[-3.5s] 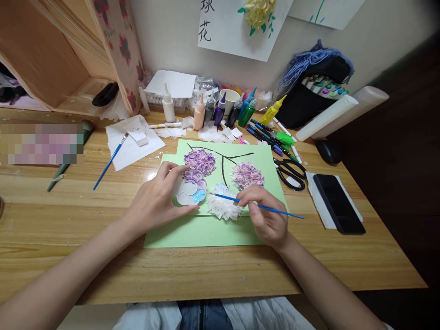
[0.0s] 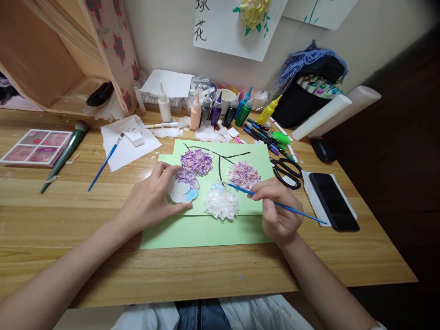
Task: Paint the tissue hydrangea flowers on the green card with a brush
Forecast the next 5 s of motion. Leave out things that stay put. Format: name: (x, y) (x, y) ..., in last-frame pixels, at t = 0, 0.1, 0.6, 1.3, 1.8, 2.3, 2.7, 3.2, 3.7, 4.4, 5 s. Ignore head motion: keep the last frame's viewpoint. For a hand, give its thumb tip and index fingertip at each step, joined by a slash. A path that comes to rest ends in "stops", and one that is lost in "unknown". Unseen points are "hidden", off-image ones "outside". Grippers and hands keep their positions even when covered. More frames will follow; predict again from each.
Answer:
blue paintbrush: (274, 203) (273, 201) (250, 211) (262, 205) (265, 202) (257, 202) (256, 201) (263, 197) (260, 196) (261, 203) (257, 201)
right hand: (261, 197)/(252, 202) (262, 198)/(253, 198) (242, 208)/(231, 212) (255, 203)/(242, 203) (255, 197)/(247, 205) (250, 199)/(243, 206) (250, 197)/(242, 205) (253, 194)/(246, 202) (253, 194)/(245, 201) (253, 200)/(245, 208) (250, 198)/(243, 206)

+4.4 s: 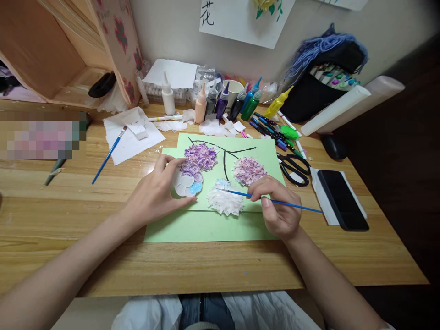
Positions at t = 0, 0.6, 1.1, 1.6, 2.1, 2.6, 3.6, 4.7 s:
blue paintbrush: (269, 200) (266, 197) (269, 199) (272, 200) (266, 198) (264, 198) (280, 200) (266, 197)

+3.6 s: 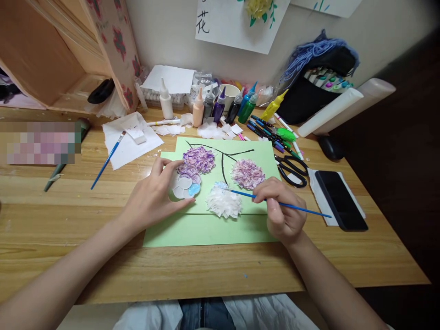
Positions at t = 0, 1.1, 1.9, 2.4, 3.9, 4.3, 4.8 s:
blue paintbrush: (277, 203) (263, 200) (264, 200) (261, 196) (270, 198) (263, 198) (266, 195)
right hand: (266, 197)/(256, 206) (257, 196)/(247, 205) (255, 195)/(246, 203) (254, 192)/(245, 201) (265, 192)/(250, 199) (256, 192)/(245, 202) (259, 189)/(247, 199)

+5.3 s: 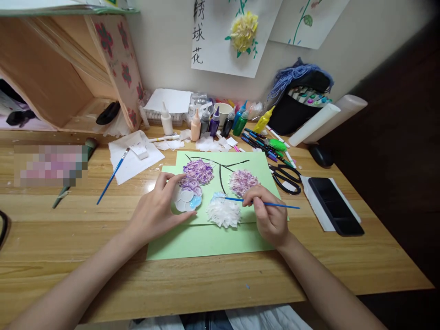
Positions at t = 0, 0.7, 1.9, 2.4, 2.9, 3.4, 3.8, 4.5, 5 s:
blue paintbrush: (259, 203) (260, 201) (269, 202) (292, 171) (290, 188) (269, 180) (284, 158) (245, 203) (242, 206)
white flower-shaped paint palette: (187, 197) (187, 197) (187, 197) (191, 199) (169, 174) (165, 172) (166, 174) (184, 190) (183, 190)
green card with tissue hydrangeas: (223, 186) (223, 186) (223, 186) (223, 186) (225, 188) (213, 178) stops
left hand: (192, 209)/(185, 177) (194, 208)/(185, 177) (193, 209)/(185, 177) (199, 214)/(190, 180) (174, 173)/(173, 169) (175, 177)/(163, 162) (178, 183)/(160, 158) (193, 202)/(178, 170) (193, 201)/(179, 169)
right hand: (255, 197)/(246, 207) (257, 195)/(247, 205) (265, 197)/(253, 205) (300, 166)/(291, 169) (306, 186)/(295, 190) (287, 174)/(276, 179) (300, 147)/(285, 157) (244, 203)/(229, 204) (239, 206)/(227, 208)

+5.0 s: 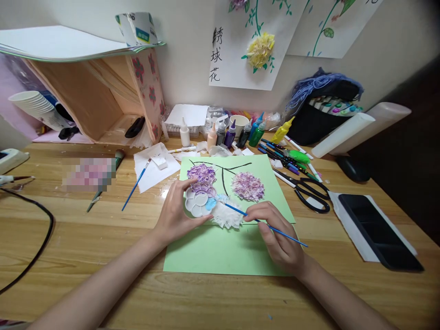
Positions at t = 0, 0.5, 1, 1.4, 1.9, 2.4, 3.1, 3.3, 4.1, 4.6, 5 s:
blue paintbrush: (263, 223) (274, 227) (280, 201) (272, 199) (270, 197) (273, 197) (275, 198) (271, 198) (275, 214) (276, 214) (280, 202)
white flower-shaped paint palette: (201, 201) (201, 200) (195, 192) (196, 191) (196, 191) (196, 191) (196, 191) (196, 192) (202, 201) (201, 199) (197, 192)
left hand: (210, 213)/(197, 181) (210, 213)/(197, 180) (205, 203)/(188, 175) (206, 203)/(190, 177) (205, 202)/(189, 176) (205, 202)/(190, 176) (205, 202)/(190, 176) (205, 202)/(191, 176) (210, 213)/(199, 179) (210, 211)/(199, 178) (206, 205)/(193, 174)
right hand: (259, 223)/(247, 224) (268, 226)/(253, 227) (274, 197)/(267, 204) (269, 196)/(263, 202) (270, 194)/(264, 199) (270, 194)/(263, 199) (272, 197)/(267, 200) (270, 199)/(266, 203) (273, 214)/(259, 215) (272, 212)/(259, 213) (276, 198)/(268, 203)

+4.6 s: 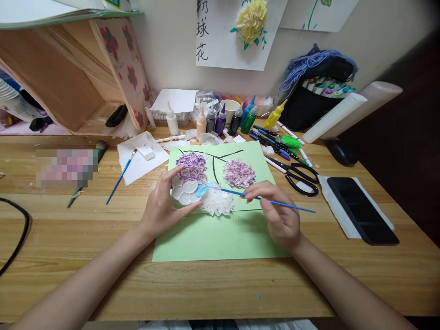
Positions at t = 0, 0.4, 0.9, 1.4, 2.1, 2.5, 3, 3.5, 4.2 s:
blue paintbrush: (263, 199) (269, 187) (263, 187) (265, 186) (268, 185) (265, 185) (262, 186) (268, 186) (262, 186)
right hand: (260, 197)/(246, 199) (265, 184)/(257, 189) (261, 185)/(253, 190) (262, 184)/(254, 189) (264, 180)/(257, 187) (262, 182)/(256, 187) (261, 184)/(254, 188) (265, 183)/(256, 189) (261, 182)/(251, 188)

